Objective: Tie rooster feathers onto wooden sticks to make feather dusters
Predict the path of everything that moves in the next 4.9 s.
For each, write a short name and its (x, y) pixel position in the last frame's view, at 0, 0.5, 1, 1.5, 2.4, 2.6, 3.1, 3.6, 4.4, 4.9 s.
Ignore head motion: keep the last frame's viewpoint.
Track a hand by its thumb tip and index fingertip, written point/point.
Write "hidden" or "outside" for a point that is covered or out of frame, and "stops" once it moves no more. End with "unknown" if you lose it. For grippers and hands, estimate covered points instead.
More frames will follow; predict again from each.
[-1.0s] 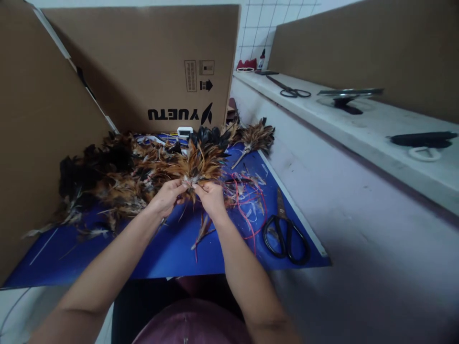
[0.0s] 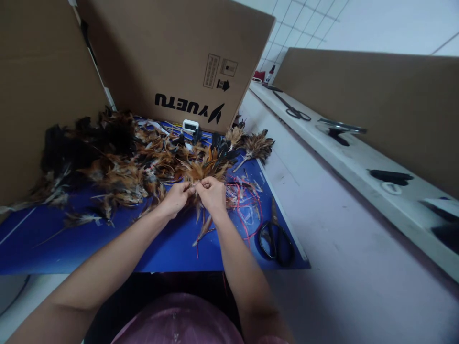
right hand: (197, 182)/(198, 187) (221, 164)/(220, 169) (222, 193)/(220, 187) (212, 196)/(211, 204) (220, 198)/(209, 193) (209, 194)/(202, 197) (203, 192)/(201, 193) (203, 188)/(201, 186) (227, 188)/(224, 188) (204, 208)/(203, 202)

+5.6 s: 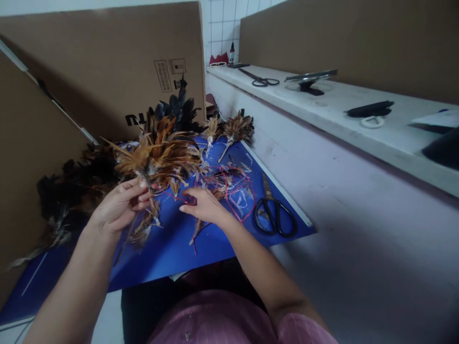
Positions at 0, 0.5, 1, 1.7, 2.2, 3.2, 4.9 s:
brown and black feather duster on a stick: (161, 148) (162, 158) (169, 167) (185, 167) (195, 161) (198, 153) (201, 157)
red binding string: (192, 194) (169, 212) (174, 217) (190, 222) (195, 212) hidden (195, 211)
left hand: (152, 187)/(145, 191) (157, 190)/(152, 193) (162, 193)/(160, 198) (172, 197)/(172, 184) (176, 189)/(178, 180) (185, 181)/(179, 180) (185, 182)/(184, 191)
right hand: (181, 208)/(179, 196) (158, 196)/(159, 198) (168, 194)/(166, 198) (177, 187)/(178, 196) (184, 185)/(183, 187) unknown

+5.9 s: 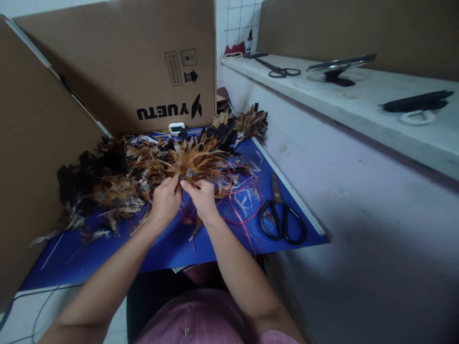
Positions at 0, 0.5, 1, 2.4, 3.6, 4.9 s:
brown and black feather duster on a stick: (196, 160) (198, 159) (199, 159) (203, 150) (189, 155) (133, 140)
red binding string: (184, 210) (187, 213) (190, 209) (217, 178) (213, 173) (188, 169)
left hand: (179, 183)/(182, 177) (182, 184)/(184, 179) (182, 188)/(182, 178) (185, 184)/(187, 173) (180, 182)/(181, 192) (140, 171)/(139, 178)
right hand: (182, 181)/(189, 191) (188, 178)/(194, 193) (187, 176)/(187, 182) (188, 179)/(190, 187) (181, 181)/(182, 182) (205, 170)/(206, 173)

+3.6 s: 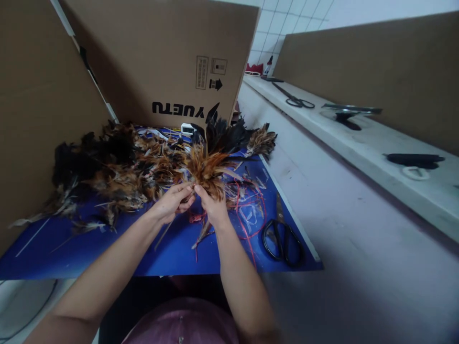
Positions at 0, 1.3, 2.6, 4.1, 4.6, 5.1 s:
brown and black feather duster on a stick: (209, 161) (158, 134) hidden hidden hidden outside
red binding string: (229, 183) (205, 174) hidden hidden hidden (70, 233)
small brown feather tuft: hidden hidden hidden hidden (114, 183) (135, 136)
left hand: (197, 186)/(194, 196) (157, 167)/(154, 174) unknown
right hand: (196, 185)/(194, 185) (223, 179)/(221, 182) (268, 160)/(274, 171) (144, 181)/(147, 182) (99, 191)/(108, 188) (135, 150)/(142, 158)

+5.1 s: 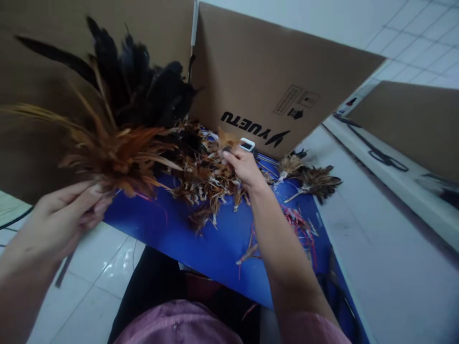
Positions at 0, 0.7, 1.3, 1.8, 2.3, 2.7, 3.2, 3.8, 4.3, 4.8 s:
brown and black feather duster on a stick: (120, 139) (232, 181) (228, 183) (223, 183) (206, 167) (171, 149) (186, 165) (206, 181) (232, 193) (236, 194)
red binding string: (153, 203) hidden hidden (157, 231) (168, 226) (175, 223) (184, 219) (176, 224) (169, 229) (169, 227)
small brown feather tuft: (227, 140) (230, 202) (226, 201) (219, 203) hidden hidden hidden hidden hidden hidden
small brown feather tuft: (202, 218) (202, 218) (202, 218) (202, 218) (202, 218) (197, 209) (213, 214) (212, 213) (227, 214) (225, 212)
left hand: (107, 192)/(101, 196) (218, 208)/(212, 215) (217, 211)/(210, 222) (208, 214)/(206, 216) (192, 199)/(188, 208) (167, 192)/(160, 202) (178, 201)/(171, 210) (197, 211)/(186, 221) (218, 225)/(208, 234) (222, 228)/(214, 241)
right hand: (222, 152)/(221, 161) (219, 212)/(219, 213) (219, 211)/(217, 210) (209, 208)/(208, 208) (215, 201)/(213, 199) (187, 220)/(194, 214) (227, 213)/(225, 211) (235, 232)/(231, 234) (227, 233)/(217, 233) (225, 228)/(219, 228)

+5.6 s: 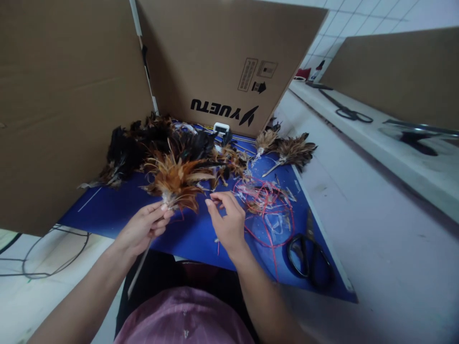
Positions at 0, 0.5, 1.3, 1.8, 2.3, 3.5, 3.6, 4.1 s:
brown and black feather duster on a stick: (179, 173) (136, 152) (174, 170) (181, 172) (179, 173) (175, 169) stops
red binding string: (181, 212) (155, 204) hidden hidden hidden (176, 205) (181, 204) (174, 209)
small brown feather tuft: hidden (180, 202) (169, 197) (172, 197) (171, 199) hidden hidden hidden
left hand: (172, 206)/(168, 213) (133, 196)/(125, 204) (167, 203)/(166, 210) (172, 208)/(174, 213) (172, 212)/(170, 221) (163, 205)/(159, 214) stops
right hand: (210, 201)/(208, 198) (187, 203)/(181, 202) (181, 203)/(172, 204) (173, 204)/(173, 204) (168, 208)/(171, 207) (175, 219)/(179, 207) (174, 213)/(181, 200) (175, 211)/(172, 212)

